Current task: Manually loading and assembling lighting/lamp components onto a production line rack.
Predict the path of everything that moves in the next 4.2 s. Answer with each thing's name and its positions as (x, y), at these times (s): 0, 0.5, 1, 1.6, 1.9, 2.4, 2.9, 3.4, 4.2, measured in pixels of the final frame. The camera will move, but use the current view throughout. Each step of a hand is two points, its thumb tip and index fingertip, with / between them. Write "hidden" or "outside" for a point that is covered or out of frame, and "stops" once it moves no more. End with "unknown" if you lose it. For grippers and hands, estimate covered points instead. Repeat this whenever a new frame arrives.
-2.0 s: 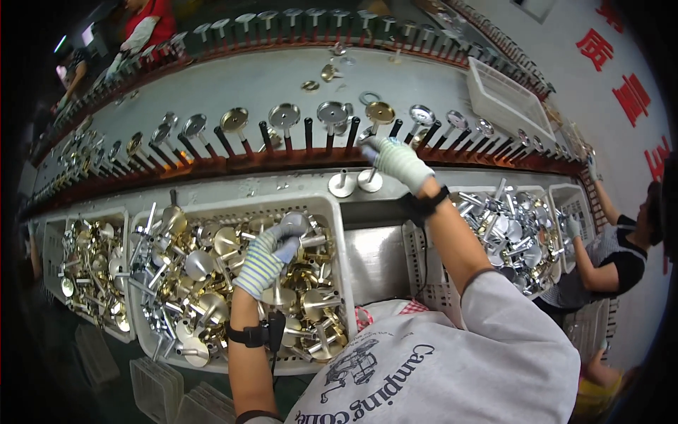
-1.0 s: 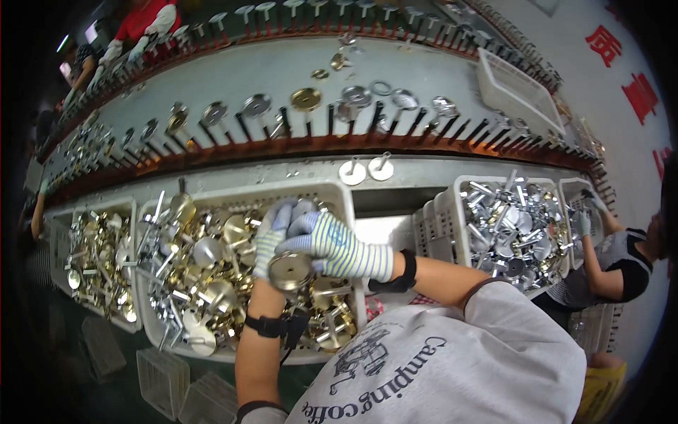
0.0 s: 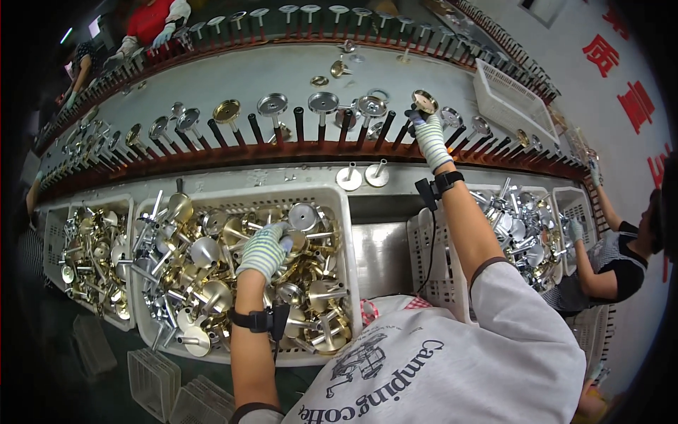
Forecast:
brass disc with stem: (425, 102) (285, 96) (285, 96) (285, 96) (285, 96) (285, 96) (285, 96) (285, 96) hidden
silver disc with stem: (303, 216) (303, 216) (306, 217) (435, 100) (412, 97) (99, 125) stops
silver disc with stem: hidden hidden hidden (297, 219) (291, 216) (307, 207) (345, 165) (323, 176) (279, 176)
left hand: (289, 240)/(285, 226) (294, 243)/(299, 223) (294, 238)/(297, 224) (298, 237)/(298, 229) (296, 230)/(296, 223) (295, 222)/(299, 220) (298, 226)/(297, 211) (296, 255)/(294, 239) (299, 252)/(292, 236)
right hand: (409, 114)/(409, 111) (328, 224)/(325, 213) (319, 220)/(316, 210) (433, 110)/(435, 103) (408, 111)/(410, 102) (332, 226)/(321, 201) (373, 175)/(370, 169) (370, 164)/(366, 157) (294, 179)/(289, 174)

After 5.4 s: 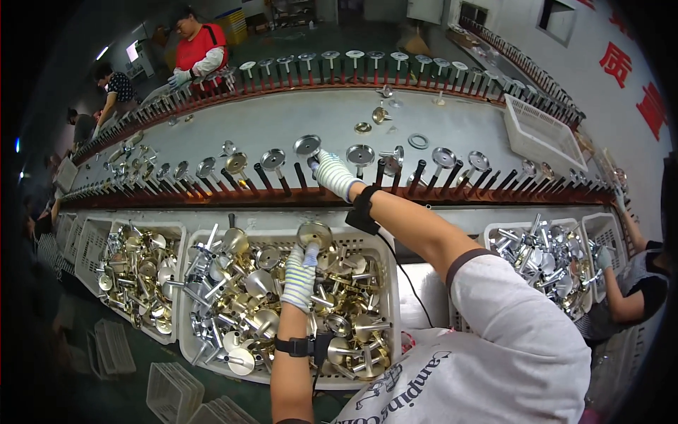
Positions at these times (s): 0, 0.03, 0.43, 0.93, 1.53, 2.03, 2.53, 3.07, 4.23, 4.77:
silver disc with stem: (307, 145) (312, 143) (219, 158) (219, 158) (219, 158) (219, 158) hidden hidden hidden hidden
brass disc with stem: (314, 235) (313, 231) (298, 225) (332, 143) (287, 154) (287, 154) (287, 154) (287, 154) hidden hidden
brass disc with stem: hidden hidden hidden (323, 255) (294, 241) (385, 142) (240, 159) stops
brass disc with stem: hidden hidden hidden hidden hidden hidden (323, 249) (443, 161) (339, 155) (339, 155)
brass disc with stem: hidden hidden hidden hidden hidden hidden hidden hidden (472, 153) (428, 156)
left hand: (317, 241)/(318, 236) (313, 240)/(314, 235) (299, 234)/(305, 235) (318, 241)/(319, 236) (286, 232)/(285, 225) (319, 294)/(301, 282) (329, 264)/(316, 257) (321, 315)/(316, 302) (332, 266)/(326, 253) (319, 270)/(323, 265)
right hand: (315, 163)/(317, 158) (315, 162)/(317, 158) (318, 229)/(302, 217) (332, 157)/(332, 152) (317, 255)/(299, 238) (374, 155)/(376, 149) (354, 259)/(339, 235) (439, 170)/(437, 160) (457, 162)/(460, 156) (417, 195)/(415, 186)

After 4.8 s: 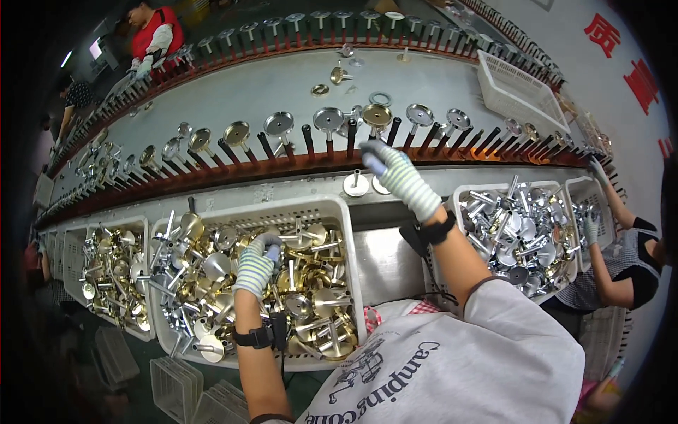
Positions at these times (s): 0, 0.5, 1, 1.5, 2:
pale metal disc with stem: hidden (277, 235) (326, 163) (408, 175) (403, 177)
left hand: (274, 249)/(277, 242) (268, 263)/(269, 250) (267, 263)/(268, 251) (268, 271)/(266, 249) (290, 266)/(273, 241)
right hand: (367, 159)/(365, 148) (293, 251)/(288, 245) (337, 191)/(327, 178) (406, 177)/(407, 175) (295, 241)/(285, 220)

